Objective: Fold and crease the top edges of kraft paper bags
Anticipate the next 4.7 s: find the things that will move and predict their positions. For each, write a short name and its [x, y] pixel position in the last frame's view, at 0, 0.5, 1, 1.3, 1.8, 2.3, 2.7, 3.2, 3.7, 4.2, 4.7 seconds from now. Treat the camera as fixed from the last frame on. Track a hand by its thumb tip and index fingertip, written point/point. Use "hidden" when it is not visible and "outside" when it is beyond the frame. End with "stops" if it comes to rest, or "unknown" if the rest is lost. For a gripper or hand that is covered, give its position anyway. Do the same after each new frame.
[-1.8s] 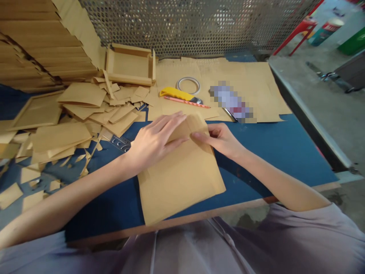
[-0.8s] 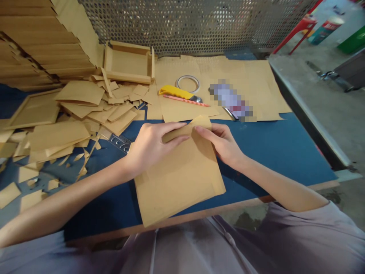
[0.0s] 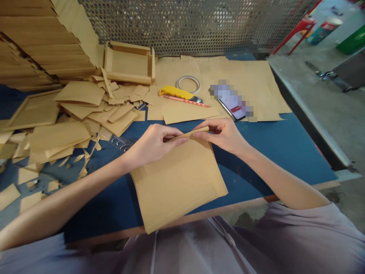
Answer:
kraft paper sheet with folded edges: [177, 178] [176, 181] [184, 169] [187, 172] [193, 180] [191, 178] [190, 174] [188, 170] [150, 167] [91, 219] [141, 190]
clear plastic ruler: [121, 143] [121, 143] [121, 143] [121, 143] [121, 143] [121, 143] [121, 143] [121, 143] [148, 143] [170, 142] [190, 142]
left hand: [191, 140]/[188, 146] [191, 141]/[187, 152] [175, 143]/[172, 143] [173, 145]/[173, 143] [181, 149]/[178, 147] [170, 149]/[168, 146] [165, 147]/[167, 137] [166, 143]/[166, 137] [157, 124]/[152, 104] [137, 148]/[143, 134] [162, 144]/[165, 135]
right hand: [194, 136]/[191, 135] [195, 136]/[192, 136] [207, 127]/[205, 127] [207, 132]/[207, 134] [191, 146]/[187, 146] [194, 147]/[192, 145] [197, 145]/[192, 140] [202, 144]/[195, 133] [186, 161]/[203, 161] [158, 175]/[146, 163] [208, 151]/[197, 147]

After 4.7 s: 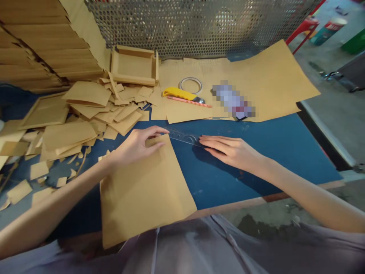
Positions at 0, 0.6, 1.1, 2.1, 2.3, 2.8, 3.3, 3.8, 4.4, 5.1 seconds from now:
kraft paper sheet with folded edges: [145, 186] [160, 174] [161, 175] stops
clear plastic ruler: [193, 140] [213, 124] [205, 136] [205, 139] [205, 140] [205, 140] stops
pink pencil: [189, 102] [189, 102] [189, 102] [189, 102] [189, 102] [189, 102] [189, 102] [189, 102] [190, 102] [225, 103]
left hand: [165, 143]/[168, 134] [182, 136]/[186, 115] [180, 154]/[178, 133] [178, 167]/[184, 156] stops
right hand: [210, 150]/[200, 146] [230, 125]/[222, 123] [227, 139]/[216, 138] [201, 150]/[194, 146] [202, 150]/[195, 146] [202, 150]/[195, 146] [202, 150]/[195, 147] [202, 150]/[195, 147] [203, 114]/[204, 106] [197, 122]/[199, 119]

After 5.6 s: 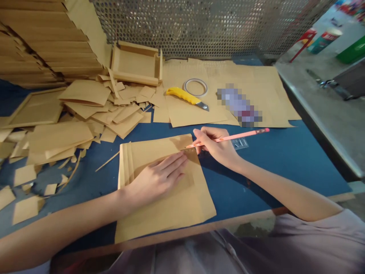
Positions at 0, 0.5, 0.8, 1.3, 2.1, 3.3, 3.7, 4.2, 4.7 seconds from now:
pink pencil: [228, 138] [225, 138] [224, 139] [224, 138] [224, 138] [227, 135] [227, 135] [227, 135] [232, 131]
right hand: [192, 132]/[201, 149] [191, 133]/[200, 151] [191, 133]/[200, 151] [191, 133]/[200, 152] [190, 132]/[199, 150] [193, 130]/[202, 148] [193, 130]/[202, 149] [193, 130]/[201, 148] [199, 127]/[203, 146]

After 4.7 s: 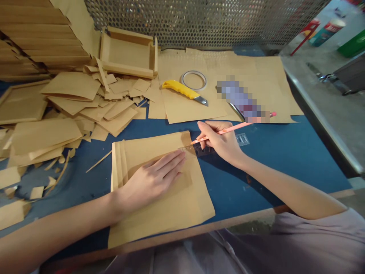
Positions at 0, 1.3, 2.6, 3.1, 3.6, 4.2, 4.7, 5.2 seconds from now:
kraft paper sheet with folded edges: [158, 186] [158, 186] [158, 186] [171, 168] [189, 161] [184, 173] [192, 175] [193, 175]
clear plastic ruler: [213, 146] [213, 146] [213, 159] [219, 136] stops
pink pencil: [233, 128] [233, 128] [194, 115] stops
left hand: [177, 174]/[185, 161] [176, 174]/[186, 162] [174, 154]/[167, 133] [165, 129]/[162, 126] [157, 158]/[135, 113] [152, 147]/[147, 128] [153, 149]/[151, 123] [168, 145]/[167, 136]
right hand: [197, 123]/[202, 144] [197, 121]/[201, 140] [213, 163]/[219, 155] [226, 117]/[209, 116] [221, 129]/[221, 104] [213, 143]/[210, 129] [218, 136]/[214, 130] [218, 135]/[215, 131]

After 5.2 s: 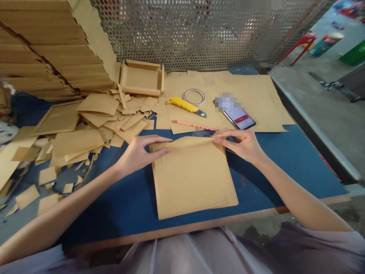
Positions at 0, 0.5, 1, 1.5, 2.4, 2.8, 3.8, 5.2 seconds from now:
kraft paper sheet with folded edges: [193, 176] [188, 179] [188, 183] [188, 188] [190, 189] [189, 183] [190, 179] [196, 179]
left hand: [172, 150]/[172, 143] [168, 152]/[166, 156] [171, 154]/[168, 158] [176, 155]/[176, 155] [180, 156]/[180, 159] [174, 158]/[175, 155] [174, 149]/[175, 150] [174, 152]/[175, 155]
right hand: [214, 142]/[212, 139] [212, 146]/[209, 144] [205, 155]/[203, 152] [201, 154]/[202, 154] [192, 157]/[192, 159] [192, 154]/[195, 159] [186, 148]/[186, 152] [185, 147]/[187, 152]

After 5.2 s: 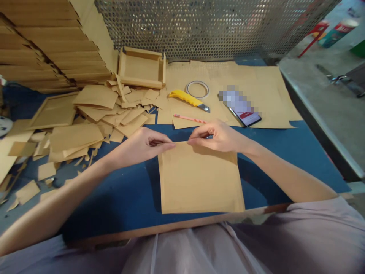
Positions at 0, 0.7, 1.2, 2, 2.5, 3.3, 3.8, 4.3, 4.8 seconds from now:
kraft paper sheet with folded edges: [200, 176] [192, 175] [185, 177] [179, 181] [178, 182] [178, 186] [178, 184] [178, 183] [178, 187]
left hand: [177, 148]/[177, 152] [172, 144]/[173, 148] [172, 146]/[171, 150] [173, 151]/[174, 152] [188, 146]/[191, 148] [191, 146]/[193, 150] [195, 142]/[192, 146] [198, 139]/[196, 144] [197, 145]/[195, 149]
right hand: [188, 143]/[189, 149] [194, 144]/[195, 147] [196, 146]/[196, 147] [199, 146]/[202, 148] [200, 146]/[196, 147] [200, 146]/[195, 149] [200, 140]/[197, 144] [201, 137]/[201, 142] [198, 143]/[198, 147]

